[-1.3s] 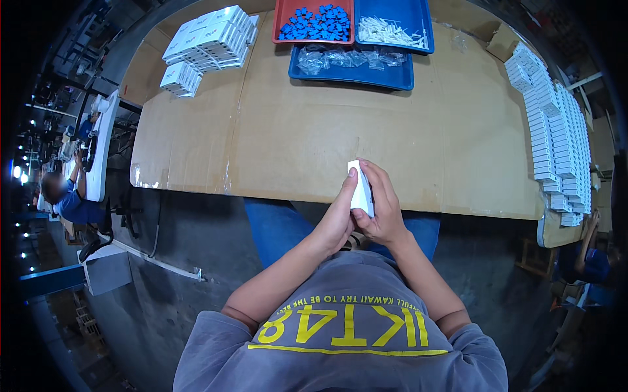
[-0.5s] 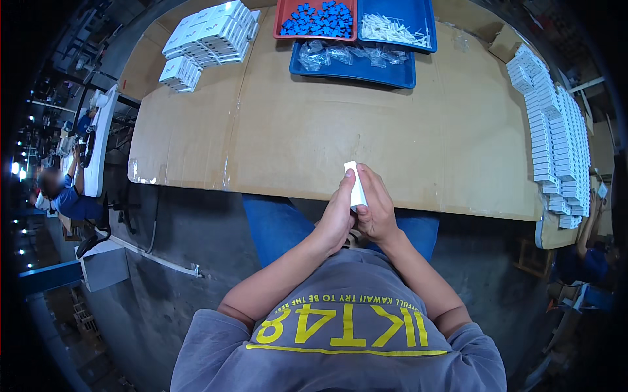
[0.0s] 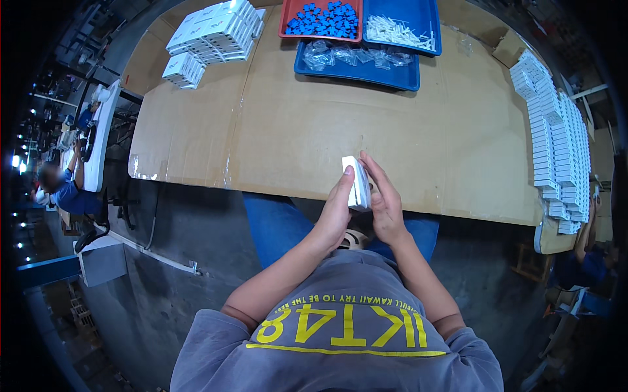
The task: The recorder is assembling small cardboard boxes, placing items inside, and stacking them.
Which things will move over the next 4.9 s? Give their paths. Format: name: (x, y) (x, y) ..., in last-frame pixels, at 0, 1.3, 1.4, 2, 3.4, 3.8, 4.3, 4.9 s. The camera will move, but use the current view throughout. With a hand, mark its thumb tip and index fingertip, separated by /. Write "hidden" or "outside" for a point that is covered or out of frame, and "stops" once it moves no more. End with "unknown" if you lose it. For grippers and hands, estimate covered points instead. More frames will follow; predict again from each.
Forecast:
white square plastic base plate with holes: (352, 181) (345, 177) (347, 178) (348, 191) (358, 212) (362, 209) (367, 173) (347, 165)
plain white square cover: (362, 183) (352, 177) (354, 177) (355, 190) (367, 218) (371, 214) (376, 181) (359, 175)
left hand: (345, 169)/(363, 172) (352, 187)/(341, 148) (353, 190)/(341, 147) (352, 213)/(349, 167) (352, 194)/(377, 195) (354, 190)/(377, 193) (374, 182)/(361, 148) (348, 165)/(358, 163)
right hand: (373, 196)/(366, 159) (368, 190)/(361, 169) (370, 187)/(363, 167) (357, 205)/(354, 183) (357, 243)/(368, 197) (357, 244)/(372, 193) (393, 180)/(377, 155) (363, 199)/(366, 172)

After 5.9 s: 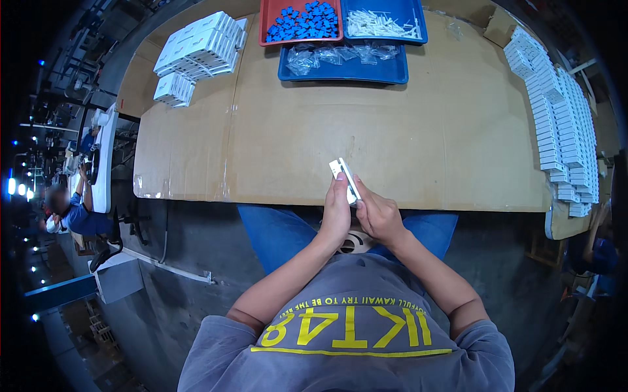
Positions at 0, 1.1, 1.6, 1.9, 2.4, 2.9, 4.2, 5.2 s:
white square plastic base plate with holes: (341, 174) (337, 170) (338, 174) (338, 182) (341, 178) (335, 184) (352, 195) (337, 170)
plain white square cover: (350, 179) (346, 173) (346, 179) (349, 182) (348, 174) (342, 181) (361, 198) (350, 177)
left hand: (336, 174)/(355, 181) (328, 175)/(340, 146) (328, 184)/(341, 153) (325, 185)/(339, 156) (355, 199)/(328, 147) (341, 202)/(333, 158) (339, 172)/(370, 177) (338, 171)/(349, 165)
right hand: (358, 202)/(359, 179) (345, 201)/(354, 171) (351, 205)/(355, 175) (354, 205)/(355, 177) (359, 181)/(350, 170) (345, 194)/(344, 173) (348, 226)/(359, 175) (357, 200)/(356, 174)

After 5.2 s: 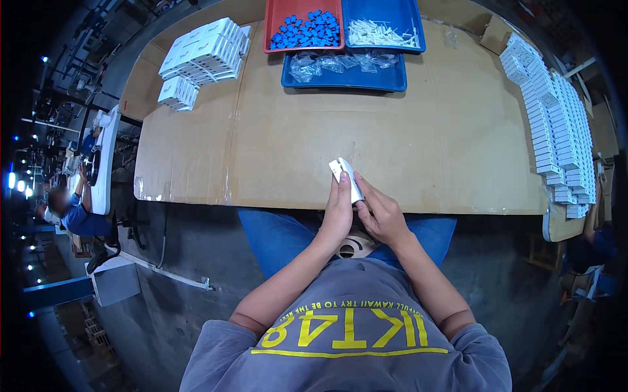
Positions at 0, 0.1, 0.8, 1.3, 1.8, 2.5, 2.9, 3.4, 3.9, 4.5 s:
white square plastic base plate with holes: (339, 173) (340, 174) (340, 178) (349, 177) (333, 176) (331, 179) (333, 185) (339, 183) (335, 190) (342, 187)
plain white square cover: (351, 180) (351, 181) (350, 182) (355, 174) (346, 185) (338, 182) (342, 185) (345, 179) (341, 186) (350, 186)
left hand: (339, 174)/(350, 169) (341, 175)/(352, 170) (337, 177)/(354, 181) (366, 199)/(346, 150) (335, 168)/(335, 160) (321, 184)/(330, 159) (322, 186)/(332, 161) (353, 199)/(325, 152) (344, 207)/(333, 167) (333, 206)/(334, 163)
right hand: (358, 203)/(357, 177) (358, 202)/(358, 177) (356, 203)/(358, 181) (363, 179)/(354, 175) (346, 193)/(346, 176) (345, 205)/(346, 179) (347, 206)/(348, 181) (356, 182)/(347, 174) (343, 196)/(344, 175) (351, 190)/(346, 173)

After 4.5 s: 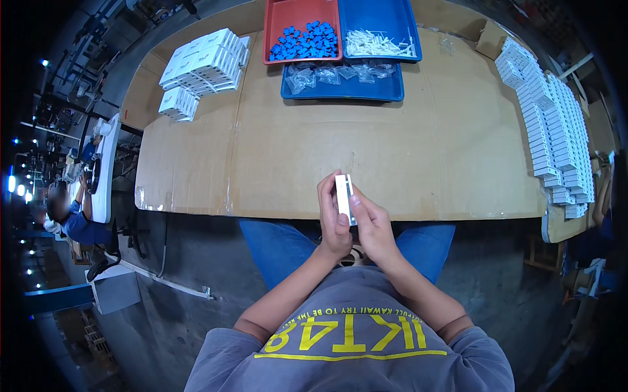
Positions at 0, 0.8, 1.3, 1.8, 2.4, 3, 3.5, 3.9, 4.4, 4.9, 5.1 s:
white square plastic base plate with holes: (342, 197) (348, 206) (360, 189) (335, 183) (337, 186) (343, 190) (360, 195) (342, 184) (340, 189) (336, 191) (347, 195)
plain white square cover: (350, 196) (357, 210) (368, 192) (349, 192) (348, 193) (351, 196) (368, 189) (351, 187) (348, 191) (343, 193) (352, 191)
left hand: (334, 216)/(334, 174) (336, 183)/(365, 186) (345, 188)/(363, 178) (331, 182)/(352, 181) (333, 184)/(354, 191) (337, 186)/(357, 194) (375, 213)/(358, 163) (328, 183)/(342, 164) (325, 190)/(345, 167) (322, 194)/(336, 166) (345, 210)/(335, 167)
right hand: (352, 200)/(346, 184) (345, 232)/(350, 185) (377, 190)/(365, 168) (355, 215)/(353, 185) (356, 212)/(356, 190) (359, 215)/(361, 193) (374, 193)/(364, 189) (349, 214)/(360, 185) (349, 218)/(357, 189) (349, 215)/(352, 188) (360, 199)/(354, 187)

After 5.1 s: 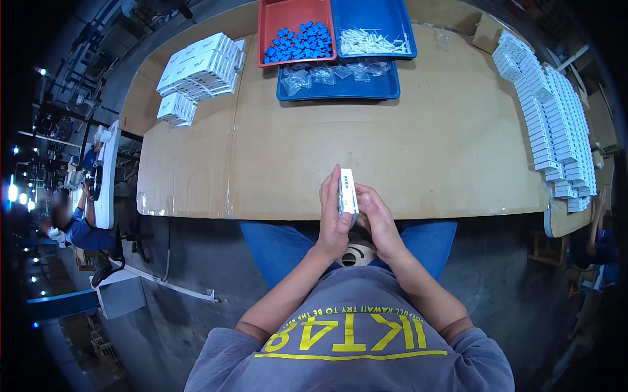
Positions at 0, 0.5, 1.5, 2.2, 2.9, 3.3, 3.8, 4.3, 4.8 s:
white square plastic base plate with holes: (343, 195) (332, 203) (337, 207) (344, 215) (325, 176) (331, 178) (324, 160) stops
plain white square cover: (348, 191) (338, 201) (347, 205) (355, 218) (377, 166) (371, 186) (366, 159) stops
left hand: (342, 211)/(332, 167) (332, 215)/(333, 181) (318, 185)/(353, 186) (334, 193)/(364, 198) (306, 174)/(319, 159) (341, 201)/(337, 185) (335, 182)/(325, 176) (332, 180)/(324, 183) (324, 175)/(320, 177)
right hand: (357, 199)/(351, 187) (340, 213)/(342, 189) (340, 240)/(340, 191) (346, 241)/(345, 198) (379, 170)/(389, 162) (370, 208)/(374, 194) (339, 119)/(342, 116) (302, 91)/(307, 89) (300, 92)/(301, 91)

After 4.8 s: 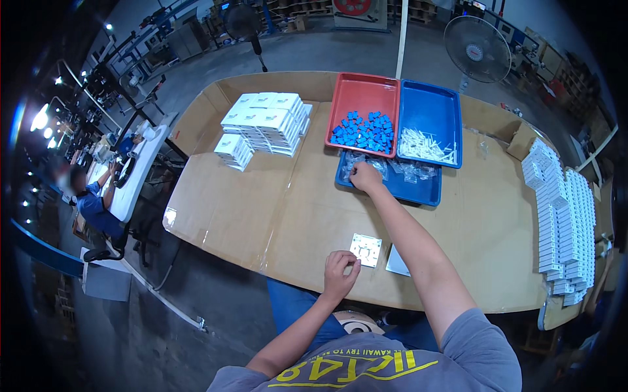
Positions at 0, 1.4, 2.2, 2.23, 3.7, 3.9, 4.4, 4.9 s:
small clear plastic bag of parts: (352, 171) (373, 267) (376, 274) (376, 274) (378, 276) (379, 276) (377, 280) (373, 281)
left hand: (359, 262)/(355, 262) (361, 253)/(366, 258) (378, 274)/(376, 271) (378, 273)/(376, 271) (375, 267)/(379, 271) (373, 267)/(377, 267) (386, 287)/(382, 262) (382, 288)/(381, 272)
right hand: (353, 176)/(353, 175) (380, 272)/(379, 272) (381, 275)/(383, 273) (381, 276)/(383, 273) (387, 281)/(386, 272) (389, 276)/(387, 271) (389, 275)/(385, 268) (391, 279)/(391, 275)

